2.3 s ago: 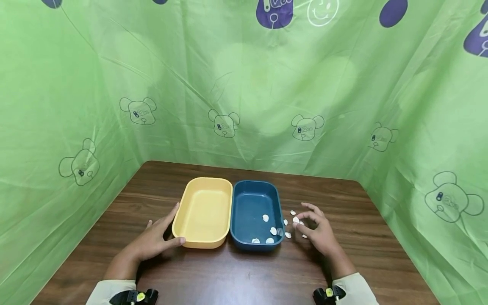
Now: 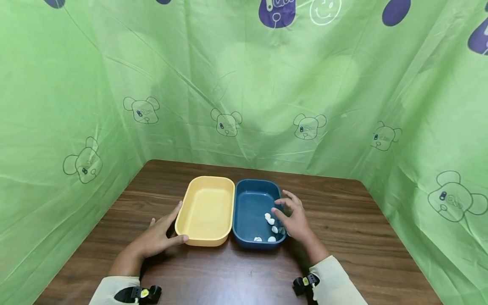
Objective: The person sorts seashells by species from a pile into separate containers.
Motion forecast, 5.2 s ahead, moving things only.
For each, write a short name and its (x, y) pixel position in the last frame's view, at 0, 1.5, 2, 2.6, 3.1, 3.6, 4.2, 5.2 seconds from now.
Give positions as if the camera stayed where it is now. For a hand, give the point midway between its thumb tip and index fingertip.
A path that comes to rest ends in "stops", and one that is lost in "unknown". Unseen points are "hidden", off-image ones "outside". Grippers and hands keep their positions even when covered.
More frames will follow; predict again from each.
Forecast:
small white seashell: (294, 211) (294, 211) (294, 211) (293, 211) (294, 211) (295, 210) (295, 209) (296, 200)
right hand: (273, 208) (297, 208) (295, 212) (294, 214) (294, 213) (294, 212) (296, 211) (296, 202)

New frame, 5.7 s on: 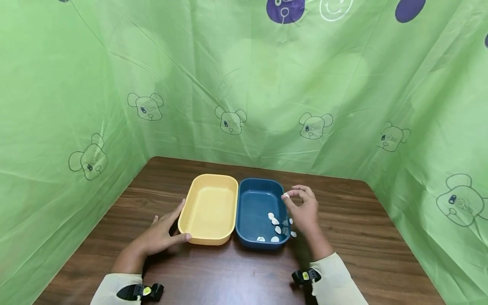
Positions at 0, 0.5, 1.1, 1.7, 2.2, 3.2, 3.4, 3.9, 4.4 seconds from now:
small white seashell: (285, 196) (262, 197) (238, 202) (224, 209) (224, 231) stops
right hand: (285, 198) (259, 199) (235, 206) (221, 212) (225, 211) (256, 203) (263, 203) (280, 208) (294, 212)

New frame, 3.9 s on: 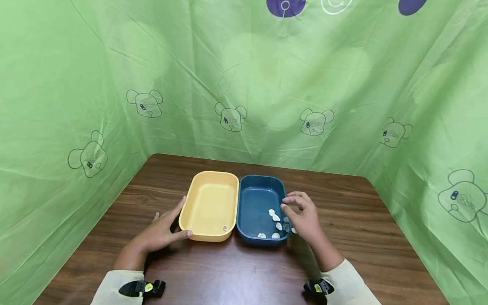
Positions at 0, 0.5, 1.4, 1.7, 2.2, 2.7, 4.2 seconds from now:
right hand: (281, 205) (295, 209) (301, 212) (298, 215) (293, 218) stops

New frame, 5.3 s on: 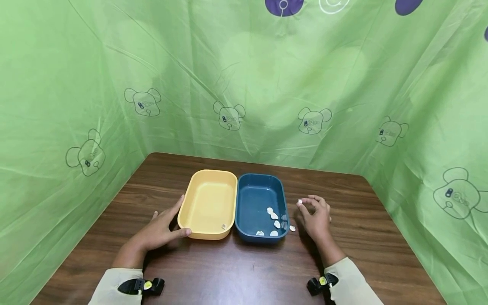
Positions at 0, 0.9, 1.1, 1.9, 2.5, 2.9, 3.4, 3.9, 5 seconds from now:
small white seashell: (300, 202) (278, 196) (273, 197) (245, 202) (234, 207) (222, 221) stops
right hand: (299, 204) (277, 199) (271, 199) (242, 205) (230, 210) (230, 209) (236, 206) (249, 205) (283, 204)

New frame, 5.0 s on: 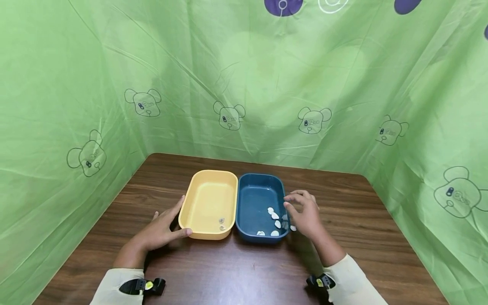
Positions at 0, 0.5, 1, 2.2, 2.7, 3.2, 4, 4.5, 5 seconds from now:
right hand: (284, 203) (293, 206) (305, 207) (307, 216) (307, 218) (307, 219) (306, 219) (307, 216) (307, 211)

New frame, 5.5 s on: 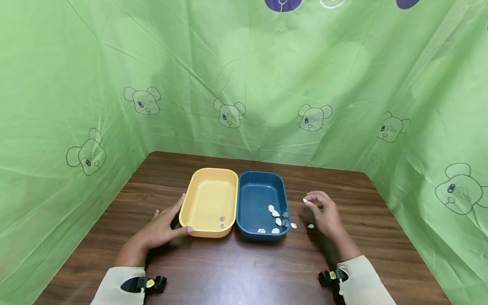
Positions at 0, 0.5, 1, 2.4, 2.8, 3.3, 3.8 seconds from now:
small white seashell: (305, 200) (294, 194) (275, 190) (231, 201) (218, 221) stops
right hand: (305, 202) (294, 195) (274, 193) (229, 204) (229, 203) (233, 202) (247, 199)

